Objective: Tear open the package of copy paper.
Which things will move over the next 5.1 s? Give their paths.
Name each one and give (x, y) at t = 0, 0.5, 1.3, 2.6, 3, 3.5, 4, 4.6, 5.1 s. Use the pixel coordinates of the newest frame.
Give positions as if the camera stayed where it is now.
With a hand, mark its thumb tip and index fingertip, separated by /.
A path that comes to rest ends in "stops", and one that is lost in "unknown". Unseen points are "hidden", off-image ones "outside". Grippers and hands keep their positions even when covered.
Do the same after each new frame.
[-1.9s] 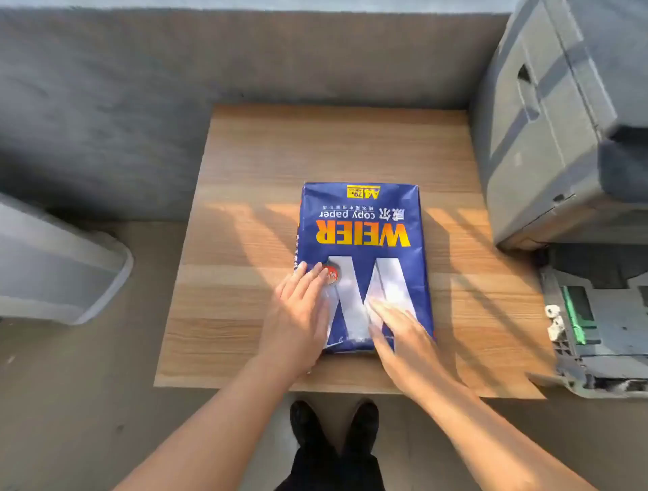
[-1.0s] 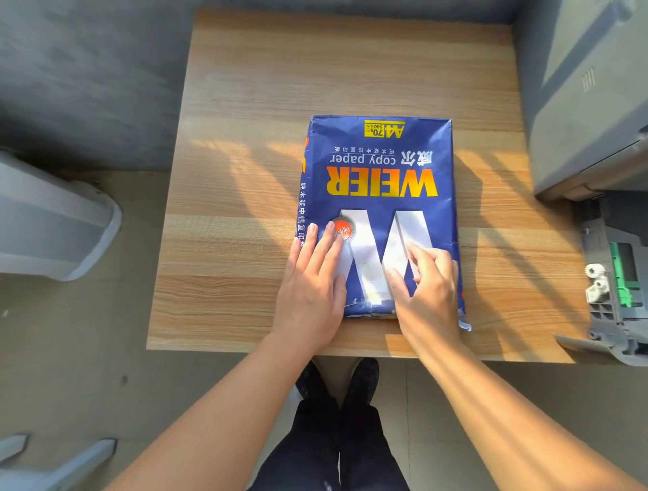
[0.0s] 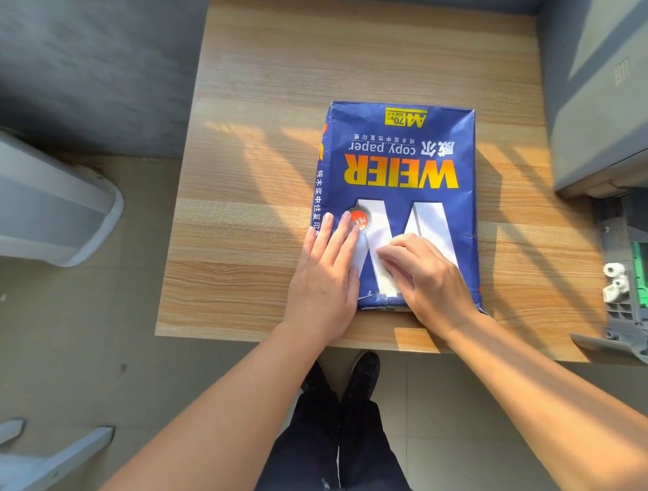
right hand: (389, 258)/(387, 256) (390, 258)/(387, 253) (396, 248)/(400, 253) (388, 259)/(389, 258) (390, 258)/(387, 253) (390, 255)/(389, 253) (393, 250)/(399, 256) (390, 258)/(392, 253) (396, 251)/(404, 262)

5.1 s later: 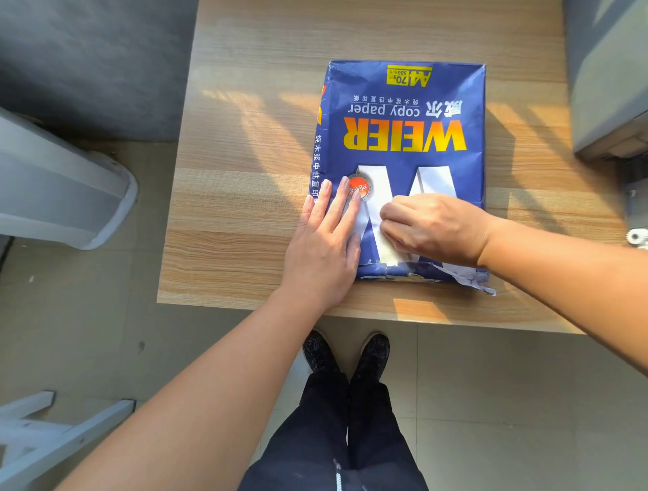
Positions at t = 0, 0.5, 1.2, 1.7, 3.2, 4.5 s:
left hand: (356, 229)/(353, 193) (356, 227)/(352, 193) (368, 232)/(353, 191) (395, 227)/(386, 183) (391, 274)/(388, 240) (375, 275)/(373, 275)
right hand: (397, 218)/(406, 229) (414, 235)/(421, 241) (410, 243)/(413, 242) (414, 235)/(420, 252) (409, 356)/(397, 352) (462, 325)/(446, 315)

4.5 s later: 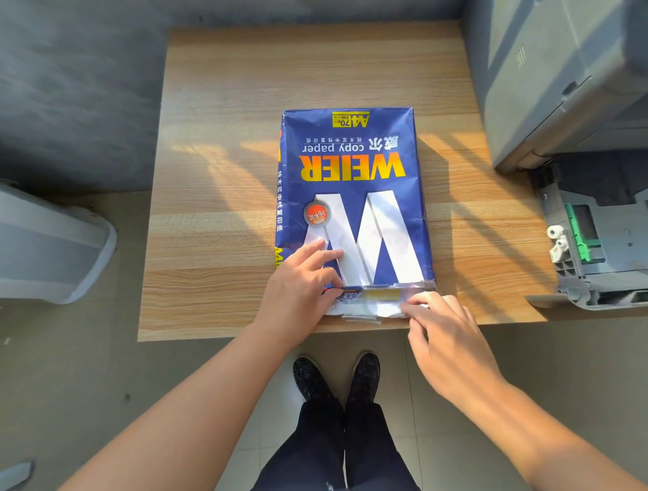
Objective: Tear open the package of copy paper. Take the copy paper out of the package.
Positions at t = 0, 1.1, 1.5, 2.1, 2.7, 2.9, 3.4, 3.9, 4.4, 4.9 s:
stack of white copy paper: hidden hidden hidden hidden (371, 299) (368, 318) (366, 343) (368, 362) (373, 352) (363, 364)
left hand: (338, 290)/(336, 291) (339, 278)/(335, 279) (338, 279)/(334, 280) (338, 281)/(334, 280) (321, 283)/(315, 281) (321, 283)/(314, 278) (300, 338)/(290, 296) (294, 339)/(310, 318) (299, 334)/(308, 331) (288, 332)/(309, 354)
right hand: (418, 326)/(404, 319) (408, 283)/(409, 294) (409, 277)/(409, 280) (405, 281)/(400, 281) (414, 298)/(403, 286) (423, 332)/(406, 318) (410, 325)/(396, 322) (431, 350)/(420, 320) (416, 333)/(409, 339) (411, 347)/(397, 327)

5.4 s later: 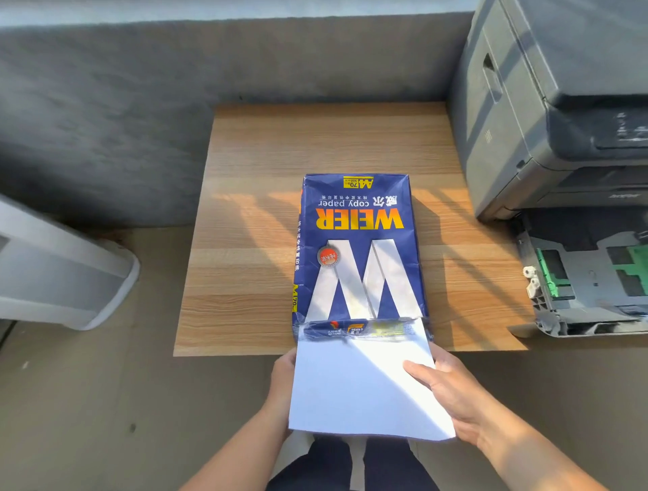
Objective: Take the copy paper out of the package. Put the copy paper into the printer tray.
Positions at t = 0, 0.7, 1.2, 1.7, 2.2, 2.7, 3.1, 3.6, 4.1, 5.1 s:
stack of white copy paper: (367, 383) (363, 378) (363, 381) (363, 381) (360, 383) (361, 386) (388, 406) (400, 432) (442, 367) outside
left hand: (317, 360)/(325, 364) (289, 366)/(274, 334) (305, 346)/(290, 302) (299, 333)/(297, 295) (307, 341)/(306, 298) (297, 333)/(305, 295) (282, 339)/(301, 296) (289, 344)/(301, 299) (359, 348)/(359, 308) (637, 316)/(609, 275)
right hand: (404, 367)/(394, 347) (404, 363)/(394, 346) (402, 367)/(394, 350) (404, 374)/(395, 355) (400, 376)/(394, 358) (402, 378)/(397, 361) (430, 408)/(420, 388) (471, 480)/(446, 446) (497, 416)/(487, 383) outside

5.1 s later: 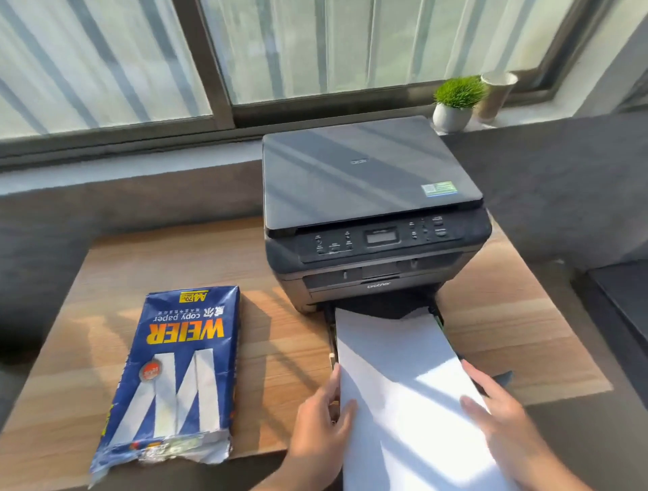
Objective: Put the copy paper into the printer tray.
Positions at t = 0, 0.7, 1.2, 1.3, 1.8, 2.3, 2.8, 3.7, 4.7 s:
stack of white copy paper: (410, 400) (404, 367) (407, 363) (402, 354) (383, 332) (386, 334) (386, 334) (386, 334) (379, 310)
printer paper tray with green guides: (385, 304) (385, 304) (385, 304) (385, 304) (385, 304) (385, 304) (385, 304) (409, 315) (389, 287)
left hand: (352, 402)/(342, 363) (362, 379)/(337, 354) (358, 379)/(343, 359) (357, 378)/(340, 360) (352, 380)/(352, 366) (339, 361)/(337, 345) (354, 368)/(342, 346) (359, 370)/(348, 341) (348, 380)/(349, 363)
right hand: (443, 392)/(453, 370) (447, 354)/(439, 329) (451, 357)/(444, 331) (444, 351)/(439, 325) (418, 322)/(420, 301) (445, 343)/(444, 335) (441, 337)/(439, 337) (442, 338)/(445, 330) (431, 366)/(422, 348)

